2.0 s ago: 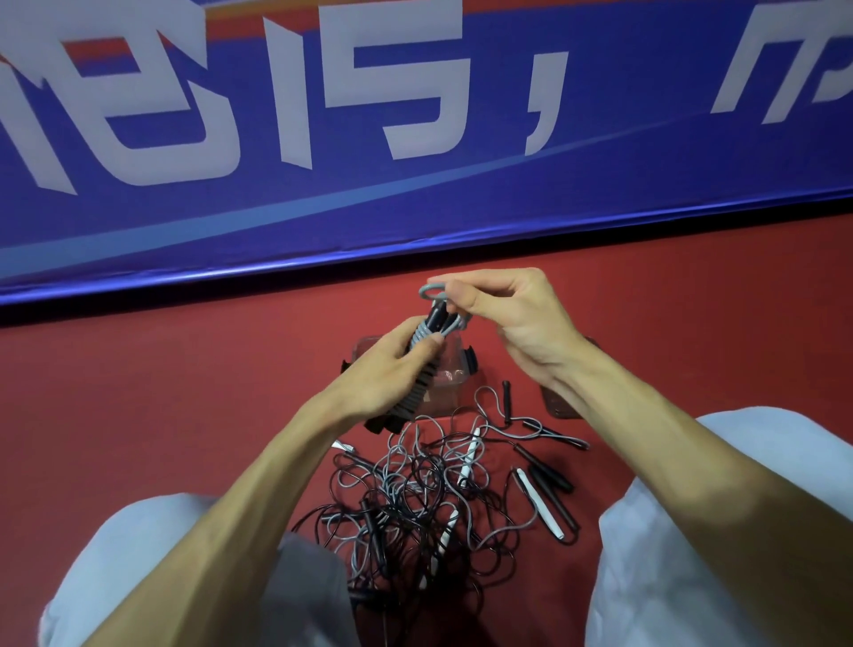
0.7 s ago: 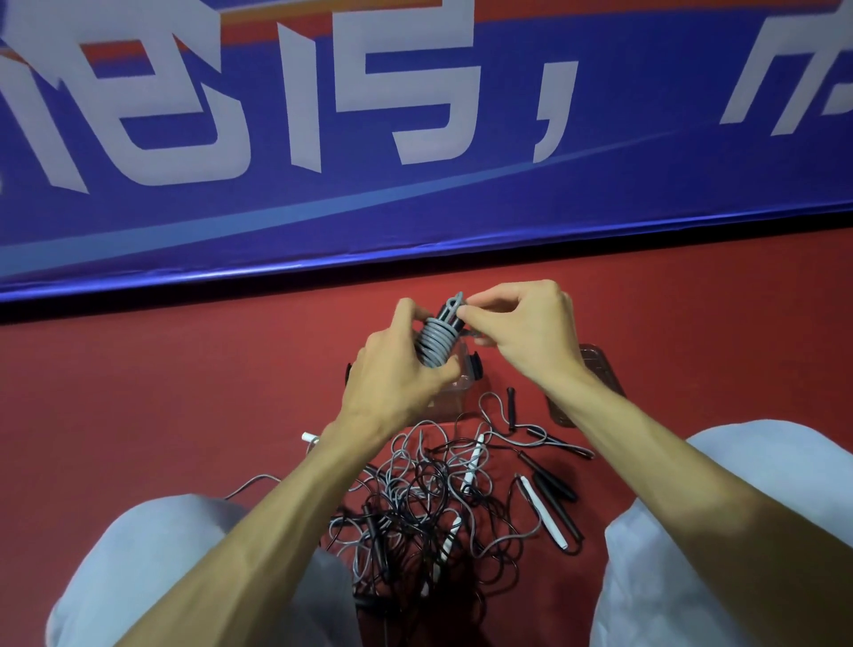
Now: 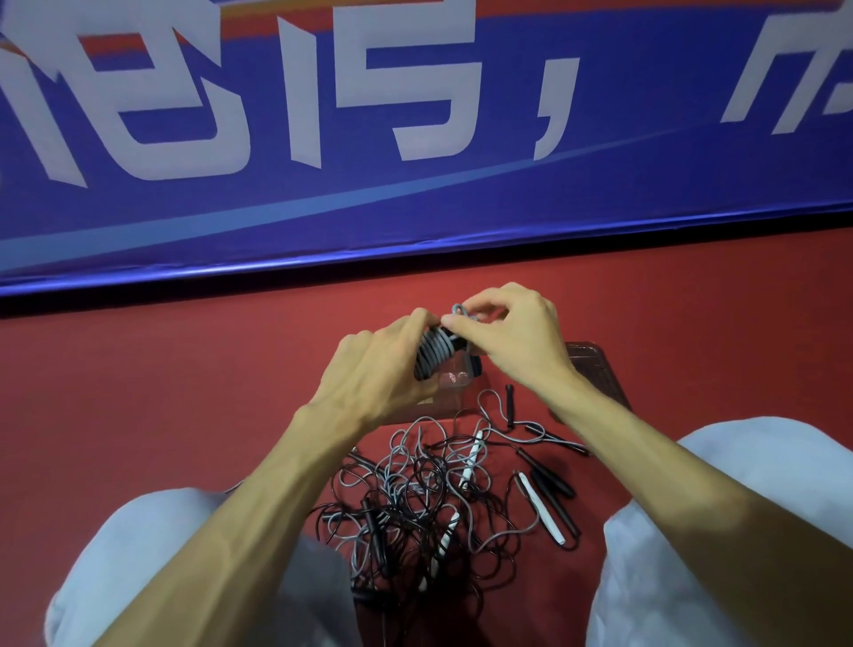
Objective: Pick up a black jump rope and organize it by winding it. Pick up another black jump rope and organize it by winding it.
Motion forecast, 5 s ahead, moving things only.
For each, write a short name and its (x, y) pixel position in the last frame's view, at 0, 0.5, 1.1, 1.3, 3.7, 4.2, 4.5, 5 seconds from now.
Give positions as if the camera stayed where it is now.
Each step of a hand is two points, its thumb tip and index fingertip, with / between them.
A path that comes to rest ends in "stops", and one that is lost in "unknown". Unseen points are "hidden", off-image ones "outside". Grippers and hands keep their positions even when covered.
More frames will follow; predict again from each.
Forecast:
black-handled jump rope with coiled gray cord: (433, 350) (439, 346) (446, 346) (455, 359) (609, 427) stops
black-handled jump rope with gray cord: (534, 431) (534, 431) (534, 431) (534, 431) (540, 444) (513, 421) (443, 363) (407, 274)
left hand: (453, 370)/(435, 314) (451, 371)/(440, 321) (473, 348)/(448, 327) (439, 335)/(460, 330) (511, 424)/(525, 420) (466, 389)/(476, 389) (443, 391)/(441, 373) (409, 278)/(410, 303)
right hand: (442, 315)/(456, 312) (490, 277)/(479, 289) (496, 275)/(482, 268) (478, 303)/(485, 289) (561, 446)/(565, 449) (511, 381)/(522, 401) (462, 313)/(462, 328) (442, 273)/(434, 285)

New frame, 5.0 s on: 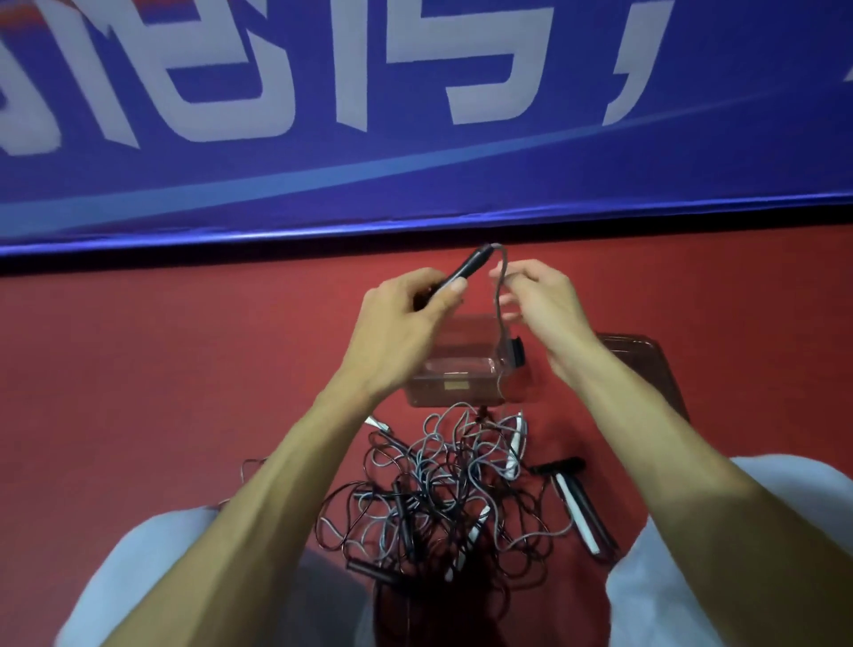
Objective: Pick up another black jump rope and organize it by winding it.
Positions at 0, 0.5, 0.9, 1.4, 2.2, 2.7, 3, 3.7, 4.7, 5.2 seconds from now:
black-handled jump rope with gray cord: (460, 275) (379, 252) (430, 332) (464, 327) (362, 307) (447, 352) (478, 357) (405, 310) (466, 351) (463, 328)
left hand: (462, 278)/(461, 307) (399, 244)/(399, 244) (445, 319)/(467, 310) (490, 323)/(494, 332) (372, 240)/(388, 239) (465, 295)/(491, 315) (505, 347)/(521, 357) (435, 235)/(457, 240) (479, 357)/(493, 359) (493, 328)/(495, 346)
right hand: (498, 268)/(487, 281) (450, 333)/(444, 345) (507, 234)/(503, 249) (567, 220)/(560, 232) (472, 344)/(464, 360) (536, 236)/(526, 244) (567, 226)/(559, 233) (518, 273)/(499, 287) (526, 236)/(519, 222) (574, 217)/(548, 242)

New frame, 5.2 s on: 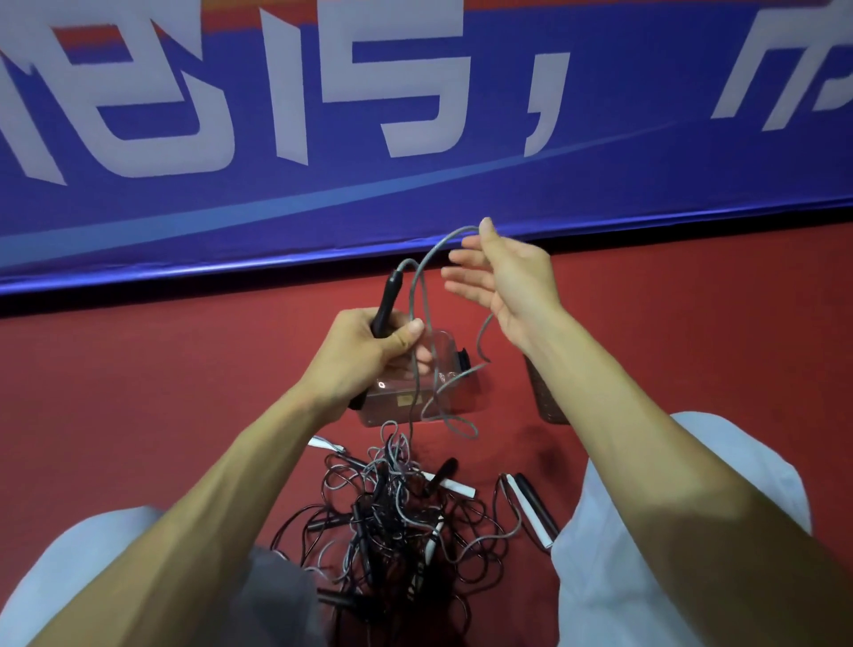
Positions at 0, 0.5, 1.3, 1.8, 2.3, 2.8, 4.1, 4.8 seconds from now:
black-handled jump rope with gray cord: (384, 320) (328, 296) (368, 339) (395, 328) (349, 301) (309, 301) (313, 287) (358, 332)
left hand: (418, 325)/(421, 340) (368, 245)/(381, 262) (402, 340)/(421, 327) (444, 326)/(446, 336) (387, 251)/(398, 257) (311, 246)/(337, 247) (332, 232)/(338, 240) (393, 319)/(400, 306)
right hand: (479, 223)/(461, 246) (429, 327)/(401, 322) (443, 232)/(443, 237) (487, 229)/(476, 253) (428, 316)/(404, 318) (419, 313)/(409, 314) (415, 384)/(408, 390) (453, 276)/(443, 277)

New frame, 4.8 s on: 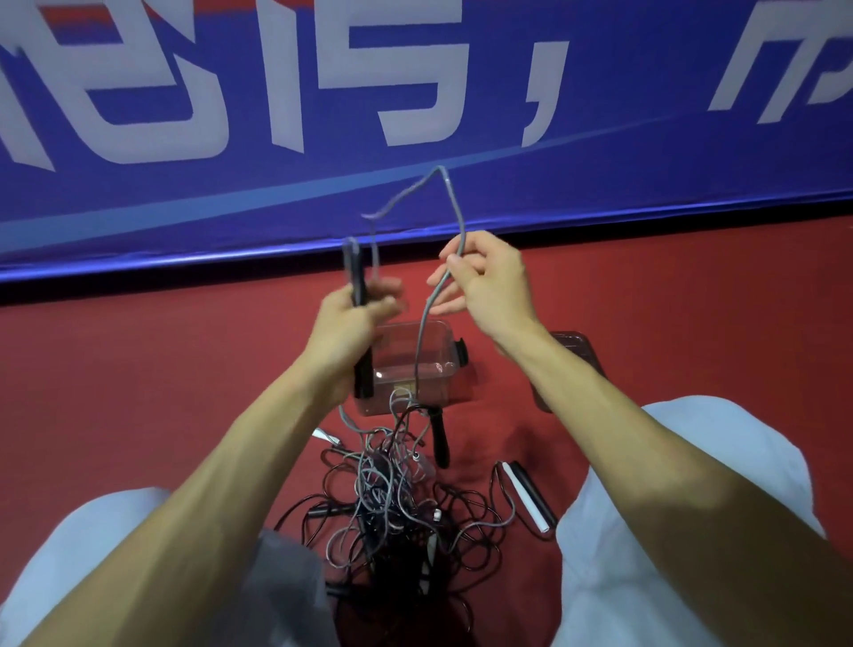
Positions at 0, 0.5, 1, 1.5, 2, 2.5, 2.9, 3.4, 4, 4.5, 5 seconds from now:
black-handled jump rope with gray cord: (360, 317) (389, 314) (329, 286) (307, 294) (383, 324) (390, 317) (346, 292) (310, 298) (376, 329) (374, 324) (336, 319)
left hand: (396, 304)/(402, 292) (421, 324)/(423, 331) (367, 248)/(374, 254) (301, 228)/(319, 223) (407, 339)/(426, 330) (429, 327)/(433, 335) (386, 251)/(401, 254) (313, 234)/(331, 233) (411, 329)/(427, 313) (409, 288)/(414, 288) (347, 266)/(357, 263)
right hand: (455, 261)/(446, 262) (485, 234)/(481, 240) (436, 347)/(399, 338) (411, 324)/(403, 328) (453, 234)/(451, 233) (490, 225)/(486, 228) (436, 338)/(403, 332) (441, 370)/(425, 355) (463, 256)/(454, 235) (464, 253)/(462, 252) (408, 306)/(406, 319)

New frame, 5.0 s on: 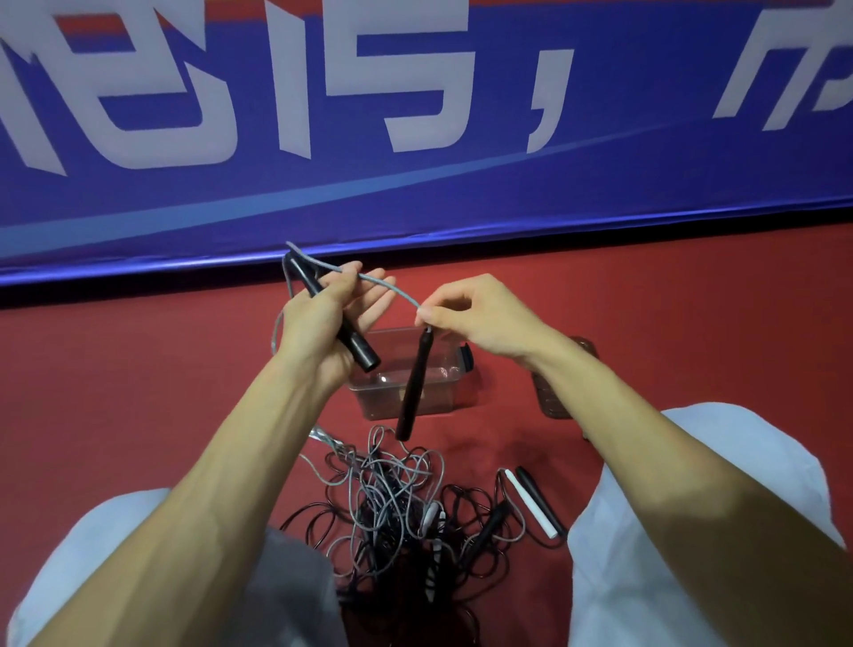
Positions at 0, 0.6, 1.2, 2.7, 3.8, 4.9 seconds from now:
black-handled jump rope with gray cord: (346, 324) (412, 333) (419, 333) (309, 246) (412, 339) (373, 281)
left hand: (358, 271)/(368, 269) (441, 327)/(442, 352) (423, 342)/(404, 356) (331, 240)/(337, 265) (413, 307)/(383, 359) (348, 279)/(372, 298)
right hand: (418, 312)/(416, 324) (456, 273)/(452, 283) (467, 237)/(455, 318) (401, 324)/(422, 352) (451, 300)/(447, 312) (423, 375)/(417, 355)

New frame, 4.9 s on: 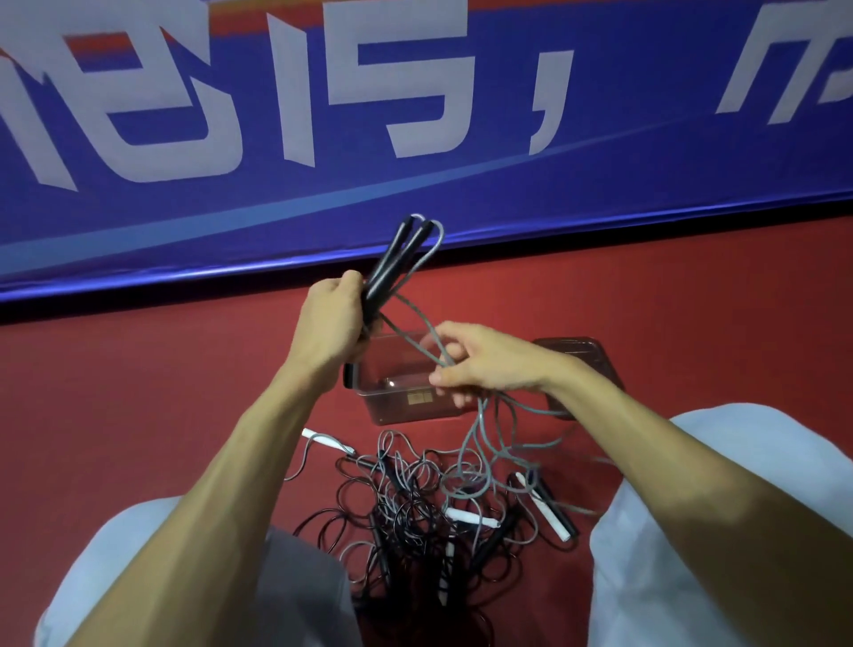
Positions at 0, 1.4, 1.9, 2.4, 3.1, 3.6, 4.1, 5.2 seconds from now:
black-handled jump rope with gray cord: (380, 287) (437, 340) (423, 302) (299, 236) (405, 279) (396, 286) (410, 323) (424, 291)
left hand: (355, 286)/(379, 303) (436, 361)/(423, 370) (411, 302)/(433, 285) (295, 248)/(300, 267) (388, 274)/(407, 305) (387, 278)/(399, 300) (392, 311)/(394, 337) (431, 310)/(430, 253)
right hand: (431, 379)/(425, 359) (472, 321)/(468, 316) (463, 355)/(448, 335) (457, 363)/(448, 354) (469, 366)/(430, 339) (447, 332)/(447, 339) (445, 322)/(436, 320) (469, 296)/(449, 297)

